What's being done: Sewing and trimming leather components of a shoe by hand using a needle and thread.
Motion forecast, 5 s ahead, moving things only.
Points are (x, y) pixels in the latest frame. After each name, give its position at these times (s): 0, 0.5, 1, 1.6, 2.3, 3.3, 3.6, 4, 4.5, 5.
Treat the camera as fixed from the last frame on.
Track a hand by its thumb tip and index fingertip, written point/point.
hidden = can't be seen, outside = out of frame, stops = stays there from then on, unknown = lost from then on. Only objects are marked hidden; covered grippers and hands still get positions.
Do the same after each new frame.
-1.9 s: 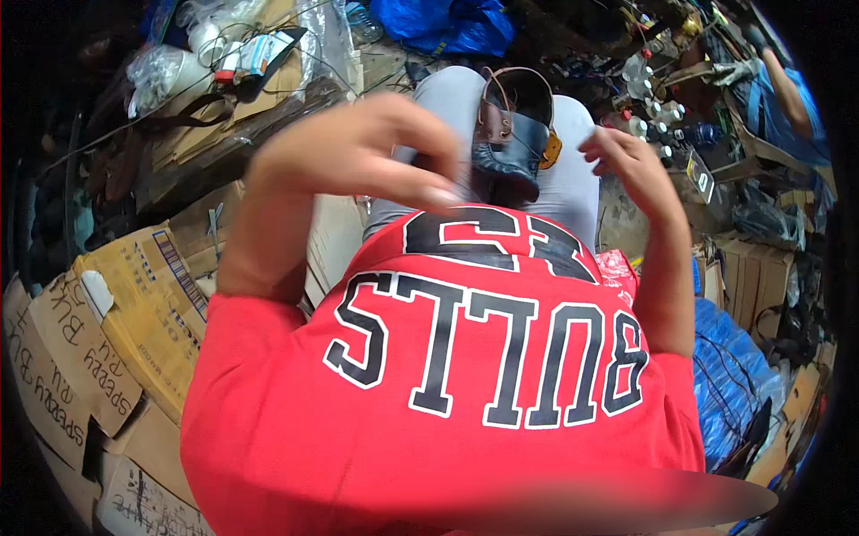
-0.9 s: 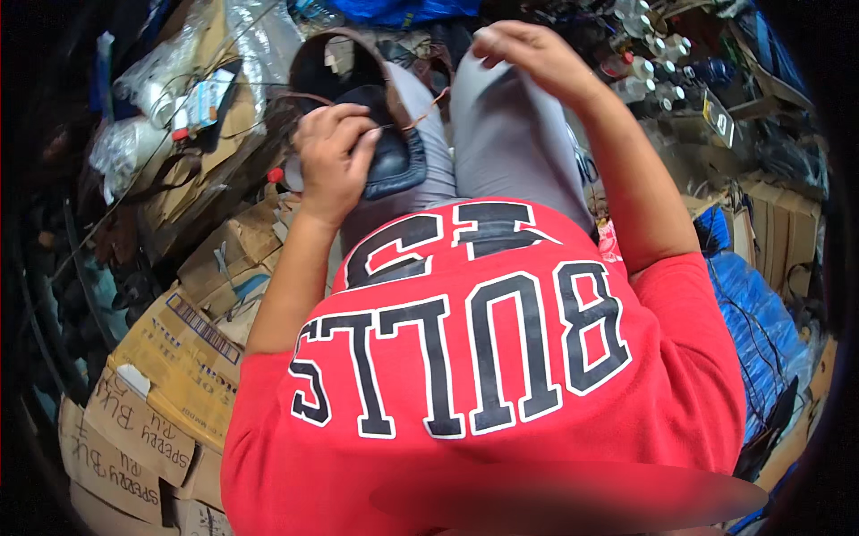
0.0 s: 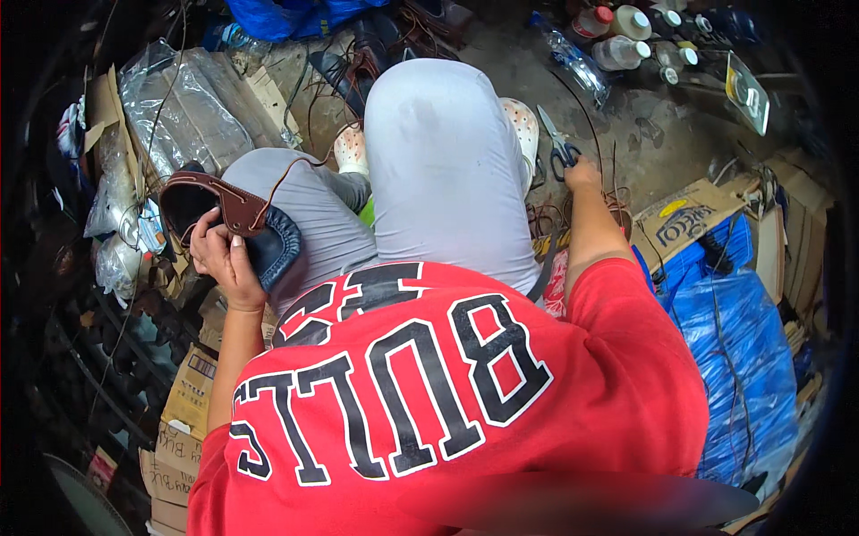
brown and navy leather shoe upper: (236, 221) (239, 214) (232, 195) (199, 231) (193, 230) (212, 217) (224, 209) (226, 197) (263, 227) (339, 237)
blue-handled scissors: (558, 145) (554, 130) (545, 59) (317, 228) (301, 215) (339, 136) (579, 116) (574, 141) hidden hidden
left hand: (236, 236)/(238, 232) (232, 219)/(232, 218) (241, 181)/(240, 179) (253, 200)/(246, 198) (250, 208)/(244, 207) (237, 211)/(232, 207) (220, 208)/(225, 207) (218, 213)/(224, 212) (254, 248)/(249, 241) (195, 251)/(205, 241)
right hand: (569, 168)/(580, 160) (557, 159)/(570, 151) (538, 90)/(540, 84) (313, 259)/(361, 237) (307, 240)/(334, 225) (369, 218)/(377, 151) (582, 129)/(596, 131) (569, 160)/(583, 163) (314, 81)/(293, 27) (361, 195)/(361, 145)

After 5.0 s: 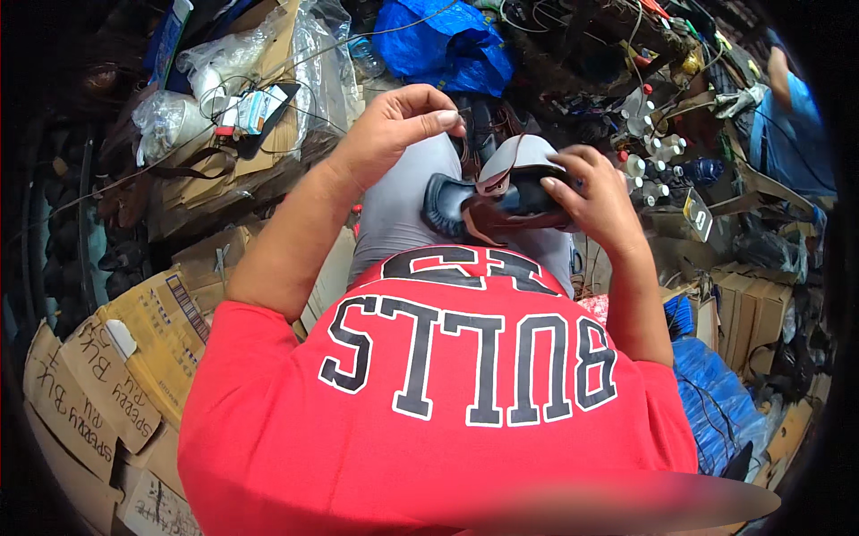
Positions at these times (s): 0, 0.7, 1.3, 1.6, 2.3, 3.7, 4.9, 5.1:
needle with dark thread: (463, 130) (474, 123) (468, 128) (464, 115) (464, 111) (461, 131) (558, 99) (727, 203)
left hand: (453, 123)/(457, 126) (462, 124)/(473, 106) (461, 129)/(458, 122) (444, 111)/(436, 113) (451, 112)/(458, 98) (447, 118)/(444, 115) (376, 47)/(383, 46) (504, 120)/(496, 120)
right hand: (552, 175)/(552, 155) (486, 129)/(477, 124) (482, 132)/(467, 133) (492, 106)/(473, 107) (472, 113)/(462, 112) (471, 133)/(467, 139) (706, 186)/(701, 182) (772, 216)/(768, 214)

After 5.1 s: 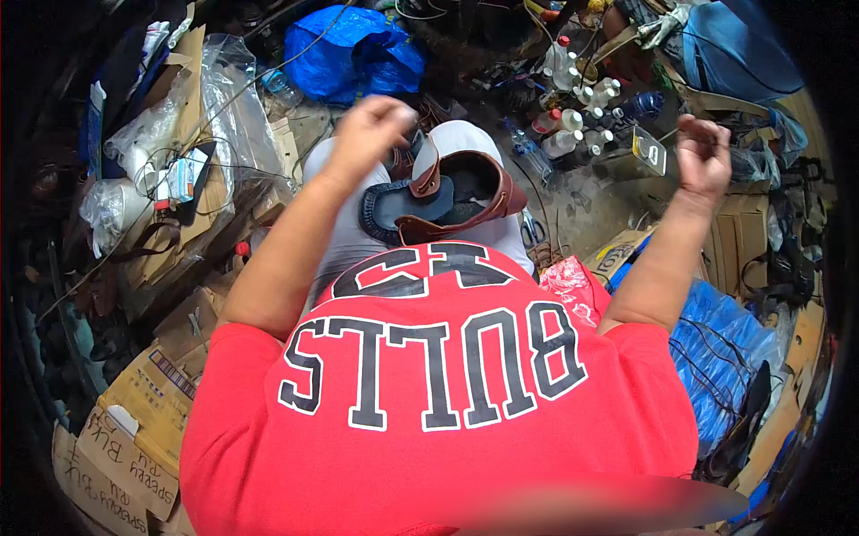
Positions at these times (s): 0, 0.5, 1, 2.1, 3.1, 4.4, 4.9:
brown and navy leather shoe upper: (443, 201) (460, 128) (380, 129) (348, 185) (489, 99) (457, 163) (484, 145)
needle with dark thread: (671, 131) (657, 135) (456, 138) hidden hidden (493, 225) (511, 223)
left hand: (410, 117)/(404, 118) (448, 81)/(487, 97) (401, 180)/(406, 156) (348, 195)/(356, 175) (498, 89)/(530, 125) (157, 535)/(156, 528) outside/(126, 531)
right hand: (723, 132)/(719, 131) (689, 123)/(681, 112) (437, 161)/(450, 151) (389, 205)/(408, 195) (528, 185)/(511, 152) (497, 148)/(485, 146) (541, 139)/(529, 140)

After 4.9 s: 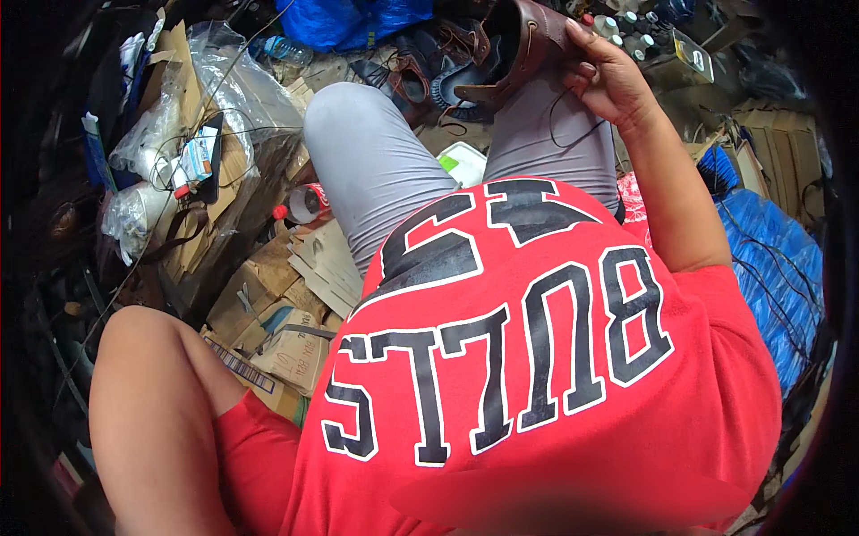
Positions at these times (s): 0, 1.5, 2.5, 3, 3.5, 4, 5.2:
brown and navy leather shoe upper: (517, 54) (452, 115) (469, 107) (467, 106) (467, 104) (470, 108) (445, 112)
needle with dark thread: (566, 127) (530, 150) (553, 133) (546, 130) (543, 128) (545, 125) (437, 103)
left hand: (196, 531)/(197, 526) (205, 254)/(243, 234) (421, 57)/(482, 68) (429, 55)/(481, 70) (430, 54)/(480, 67) (437, 58)/(479, 76) (413, 62)/(452, 59)
right hand: (577, 29)/(565, 32) (494, 110)/(481, 110) (515, 103)/(503, 98) (508, 107)/(490, 108) (503, 105)/(487, 104) (498, 112)/(490, 112) (454, 100)/(440, 91)

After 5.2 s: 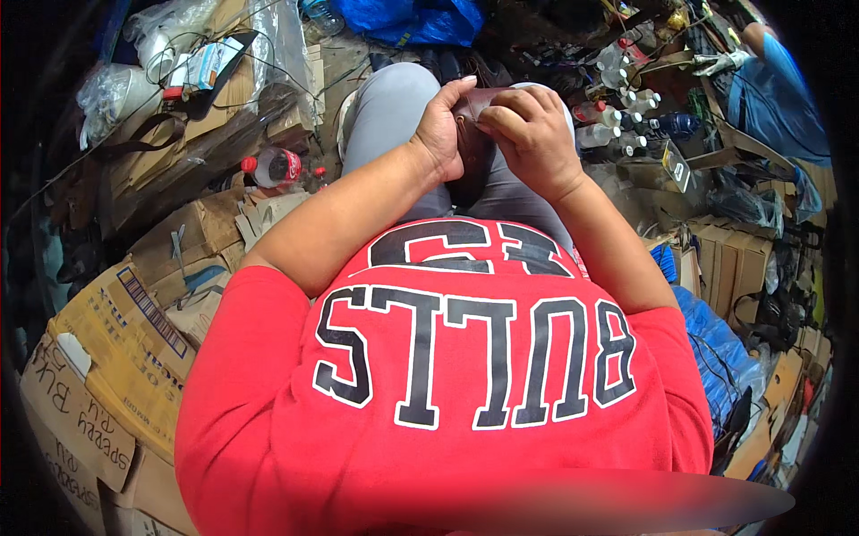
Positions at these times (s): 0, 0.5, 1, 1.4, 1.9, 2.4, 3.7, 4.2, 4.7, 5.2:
brown and navy leather shoe upper: (476, 134) (483, 129) (491, 135) (488, 136) (487, 137) (472, 134) (494, 138) (492, 138) (486, 138) (484, 136)
needle with dark thread: (478, 123) (553, 158) (564, 144) (520, 150) (514, 151) (513, 143) (514, 151) (510, 149) (498, 150) (492, 147)
left hand: (470, 79)/(502, 94) (495, 91)/(513, 103) (509, 137)/(522, 119) (497, 159)/(518, 121) (497, 157)/(517, 120) (458, 124)/(475, 116) (489, 140)/(500, 132) (486, 139)/(498, 131) (478, 139)/(491, 137) (476, 134)/(490, 129)

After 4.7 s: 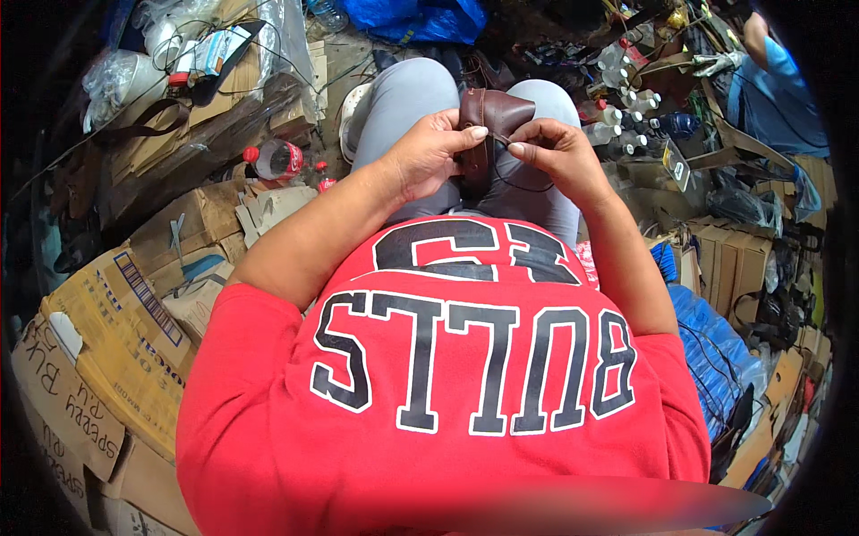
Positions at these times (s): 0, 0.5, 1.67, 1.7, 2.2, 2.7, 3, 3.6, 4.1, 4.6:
brown and navy leather shoe upper: (489, 129) (487, 126) (475, 122) (476, 122) (466, 133) (469, 126) stops
needle with dark thread: (501, 141) (494, 137) (457, 117) (461, 119) (466, 125) (460, 121) (465, 119) (400, 62) (355, 100) (547, 117)
left hand: (480, 129)/(494, 127) (478, 123)/(493, 119) (440, 122)/(445, 110) (444, 118)/(451, 106) (428, 122)/(446, 120) (424, 105)/(433, 87) (428, 130)/(434, 125) (346, 56)/(354, 63) unknown
right hand: (513, 150)/(512, 142) (507, 141)/(506, 137) (481, 126)/(501, 119) (483, 123)/(502, 115) (476, 120)/(479, 126) (480, 113)/(485, 123) (469, 112)/(483, 125) (487, 108)/(498, 124) (488, 112)/(492, 126) (642, 120)/(636, 118)

